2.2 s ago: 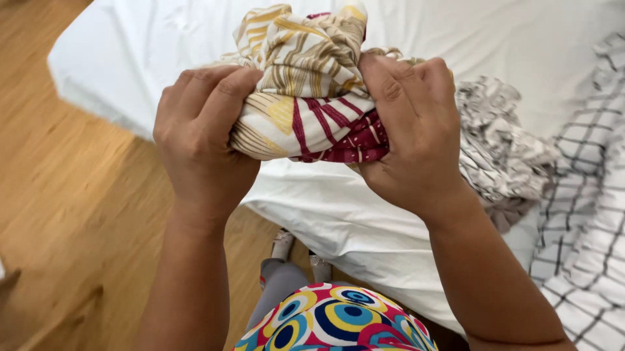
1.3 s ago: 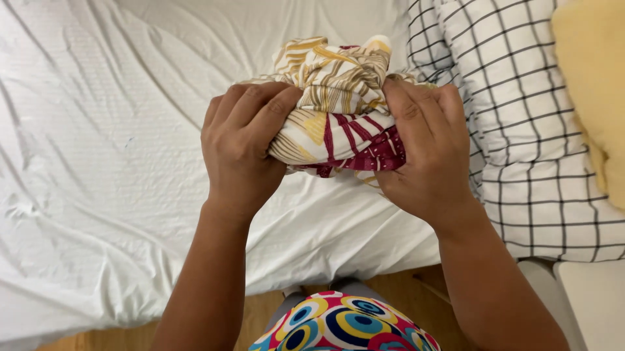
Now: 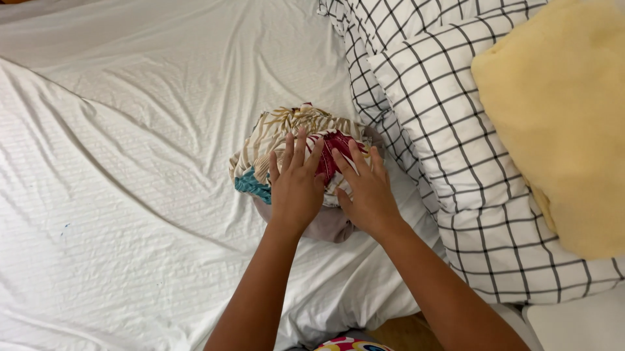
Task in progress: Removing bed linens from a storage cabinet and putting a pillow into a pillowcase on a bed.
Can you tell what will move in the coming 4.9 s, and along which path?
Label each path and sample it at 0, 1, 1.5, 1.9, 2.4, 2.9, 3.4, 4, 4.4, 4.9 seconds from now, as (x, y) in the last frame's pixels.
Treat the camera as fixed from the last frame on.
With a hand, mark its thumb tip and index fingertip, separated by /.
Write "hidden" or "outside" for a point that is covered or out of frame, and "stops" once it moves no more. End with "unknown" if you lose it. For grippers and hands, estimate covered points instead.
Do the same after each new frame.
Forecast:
floral sheet with maroon and gold leaves: (298, 154) (316, 150) (316, 150) (316, 150) hidden hidden hidden hidden hidden hidden
left hand: (320, 176)/(319, 140) outside outside unknown
right hand: (338, 194)/(335, 152) outside unknown

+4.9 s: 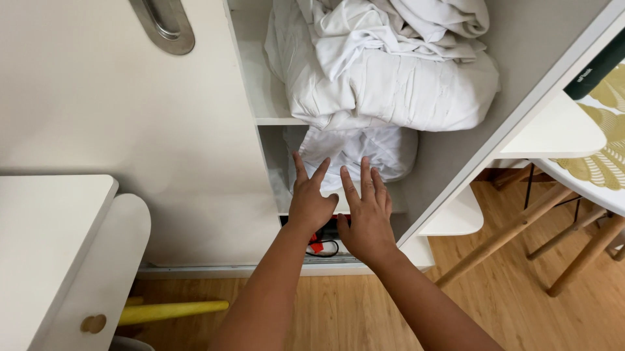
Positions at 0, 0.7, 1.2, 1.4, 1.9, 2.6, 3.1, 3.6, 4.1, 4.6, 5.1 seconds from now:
blue pillow in white pillowcase: (356, 154) (352, 160) (360, 162) (358, 171) (354, 180) (360, 209) (347, 229) (337, 254) (355, 268) (377, 303) (476, 315)
left hand: (335, 198)/(329, 159) (339, 212)/(341, 192) (361, 259)/(370, 240) (371, 287)/(386, 283) (369, 291)/(369, 283) (370, 239)/(312, 227) (399, 319)/(377, 296) outside outside/(331, 341) outside outside
right hand: (345, 220)/(343, 168) (349, 221)/(336, 181) (349, 207)/(361, 175) (342, 210)/(368, 160) (390, 190)/(383, 189) (407, 262)/(399, 253) (349, 287)/(414, 245) outside/(409, 291) outside/(447, 333) outside outside

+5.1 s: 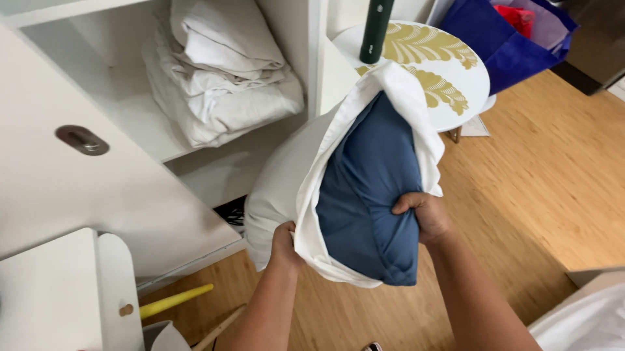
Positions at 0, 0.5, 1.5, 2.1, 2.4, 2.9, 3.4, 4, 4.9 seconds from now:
blue pillow in white pillowcase: (342, 185) (344, 219) (427, 236) (478, 246) (524, 258) outside outside outside hidden
left hand: (299, 225)/(310, 218) (324, 227)/(326, 218) (412, 254)/(403, 226) (456, 223)/(455, 209) (498, 231)/(506, 218) (584, 327)/(606, 331) outside outside unknown
right hand: (398, 209)/(386, 181) (444, 214)/(472, 201) (483, 266)/(481, 246) (569, 301)/(573, 282) (624, 342)/outside outside outside outside outside

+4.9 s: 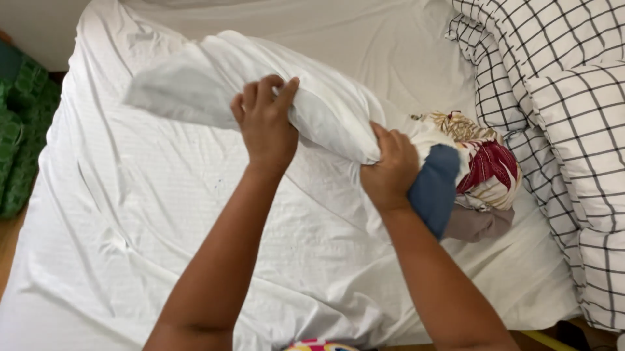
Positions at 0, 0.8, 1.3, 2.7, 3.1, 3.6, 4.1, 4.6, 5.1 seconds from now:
blue pillow in white pillowcase: (308, 112) (318, 146) (308, 159) (298, 158) stops
left hand: (284, 105)/(299, 84) (286, 135)/(291, 98) (312, 175)/(318, 140) (328, 215)/(349, 172) (315, 219)/(335, 178) (325, 225)/(341, 181) (414, 255)/(437, 207) (486, 266)/(519, 215) (479, 234)/(511, 174)
right hand: (370, 149)/(373, 124) (299, 121)/(301, 117) (335, 168)/(339, 150) (371, 244)/(401, 202) (385, 255)/(416, 215) (420, 280)/(457, 242) (532, 287)/(569, 247) outside outside

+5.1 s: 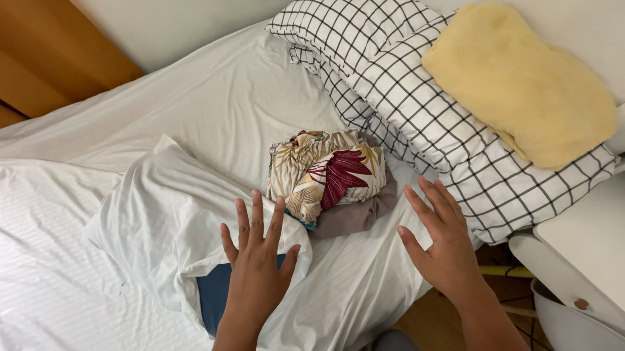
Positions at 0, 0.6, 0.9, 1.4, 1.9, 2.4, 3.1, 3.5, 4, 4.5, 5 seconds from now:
floral sheet with maroon and gold leaves: (325, 175) (325, 175) (325, 175) (328, 173) (329, 179) (312, 200) (317, 154) (321, 173) (311, 176) (281, 158) (298, 191)
grey-white sheet with swirl pattern: hidden hidden hidden hidden (417, 32) (417, 32) (417, 32) (417, 32) (417, 32) (373, 131) (375, 124)
left hand: (296, 249)/(281, 196) (351, 195)/(337, 147) (374, 173)/(352, 130) (367, 166)/(341, 128) (349, 175)/(317, 139) (341, 176)/(311, 140) (337, 136)/(310, 120) (328, 166)/(308, 149) (355, 172)/(323, 145) (308, 142)/(285, 129) (338, 174)/(306, 151)
right hand: (400, 229)/(407, 189) (426, 180)/(425, 145) (413, 159)/(413, 120) (362, 172)/(356, 126) (354, 183)/(349, 152) (342, 192)/(330, 171) (337, 123)/(330, 112) (352, 164)/(369, 131) (343, 165)/(330, 160) (367, 159)/(368, 143) (359, 175)/(359, 170)

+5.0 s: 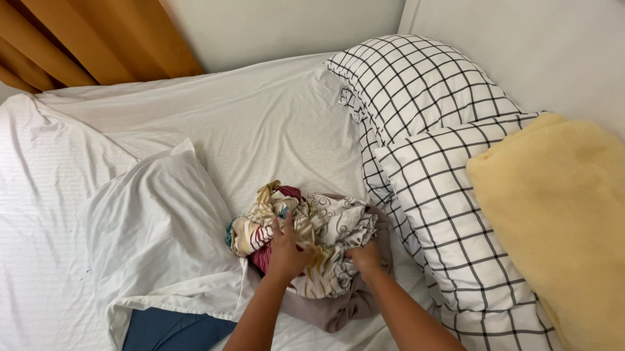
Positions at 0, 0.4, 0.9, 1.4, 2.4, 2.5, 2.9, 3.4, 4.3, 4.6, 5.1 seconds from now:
floral sheet with maroon and gold leaves: (278, 237) (260, 229) (254, 231) (251, 230) (242, 231) (244, 229) (241, 230) (265, 255) (242, 241) stops
grey-white sheet with swirl pattern: (344, 226) (326, 226) (314, 230) (309, 235) (297, 233) (299, 233) (292, 234) (256, 216) (272, 225) (258, 227) (277, 243)
left hand: (309, 248)/(282, 209) (312, 265)/(290, 213) (293, 254)/(281, 228) (280, 246)/(270, 229) (273, 235)/(262, 225) (277, 236)/(266, 225) (279, 234)/(264, 221) (237, 209)/(236, 206) (278, 252)/(275, 251) (281, 246)/(274, 240) (279, 230)/(283, 224)
right hand: (346, 249)/(350, 242) (301, 254)/(297, 228) (329, 243)/(332, 231) (349, 238)/(349, 243) (344, 237)/(349, 247) (338, 240)/(341, 250) (309, 226)/(315, 235) (319, 180)/(311, 181) (345, 141)/(323, 138) (320, 171)/(305, 168) (303, 189)/(297, 193)

